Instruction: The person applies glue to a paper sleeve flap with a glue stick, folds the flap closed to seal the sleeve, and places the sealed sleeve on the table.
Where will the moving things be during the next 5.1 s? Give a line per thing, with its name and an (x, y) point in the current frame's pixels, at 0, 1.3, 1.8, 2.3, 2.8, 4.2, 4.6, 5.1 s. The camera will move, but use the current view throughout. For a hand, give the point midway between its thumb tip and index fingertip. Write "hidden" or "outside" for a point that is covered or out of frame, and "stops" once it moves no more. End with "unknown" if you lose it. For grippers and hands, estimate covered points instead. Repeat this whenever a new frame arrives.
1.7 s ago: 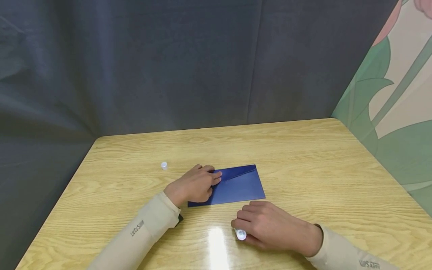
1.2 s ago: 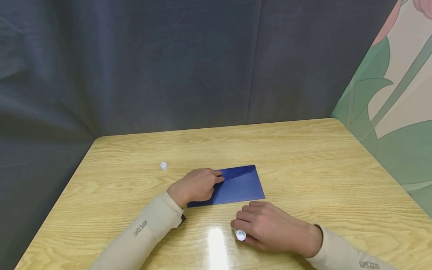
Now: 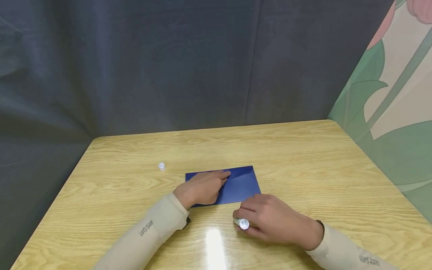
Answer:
left hand: (228, 184) (229, 183) (231, 182) (237, 181) (244, 179) (241, 179) (233, 176) (193, 184)

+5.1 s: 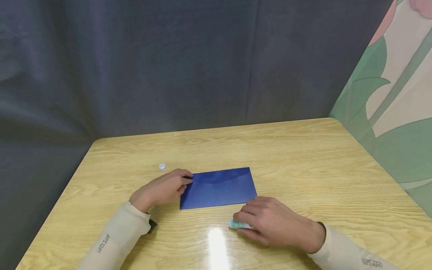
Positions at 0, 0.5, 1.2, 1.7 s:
left hand: (193, 184) (199, 184) (215, 184) (222, 185)

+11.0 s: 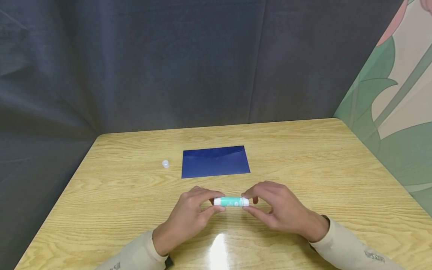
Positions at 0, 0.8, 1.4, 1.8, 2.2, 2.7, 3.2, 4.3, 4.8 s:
green and white glue stick: (231, 202) (232, 202) (231, 199) (231, 201) (232, 202) (237, 207) stops
small white glue cap: (165, 164) (165, 164) (165, 164) (165, 164) (165, 164) (165, 164) (165, 164) (183, 191) (198, 201)
left hand: (231, 204) (231, 207) (230, 204) (231, 205) (231, 206) (236, 211) (209, 179) (192, 193) (206, 204)

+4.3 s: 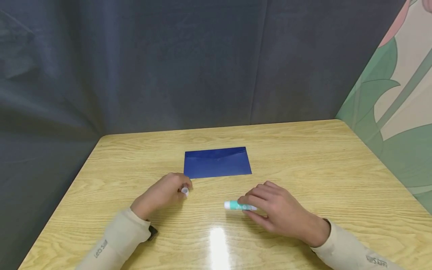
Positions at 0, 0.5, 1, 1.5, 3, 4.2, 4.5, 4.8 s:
small white glue cap: (184, 191) (199, 201) (202, 194) (214, 201) (220, 200) (221, 200) (220, 204) (221, 209)
left hand: (193, 194) (207, 205) (211, 198) (224, 208) (228, 205) (227, 202) (224, 205) (224, 210)

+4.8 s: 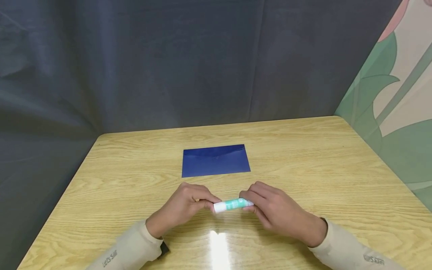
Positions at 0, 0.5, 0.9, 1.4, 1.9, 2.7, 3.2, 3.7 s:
green and white glue stick: (236, 204) (236, 206) (236, 207) (236, 202) (239, 195) (255, 180) (256, 181) (258, 168)
small white glue cap: (219, 207) (220, 210) (220, 211) (221, 205) (224, 195) (250, 171) (253, 171) (253, 160)
left hand: (223, 208) (224, 210) (225, 212) (226, 207) (229, 198) (224, 207) (221, 221) (222, 223)
right hand: (245, 203) (246, 205) (245, 206) (244, 201) (249, 197) (263, 186) (264, 191) (268, 177)

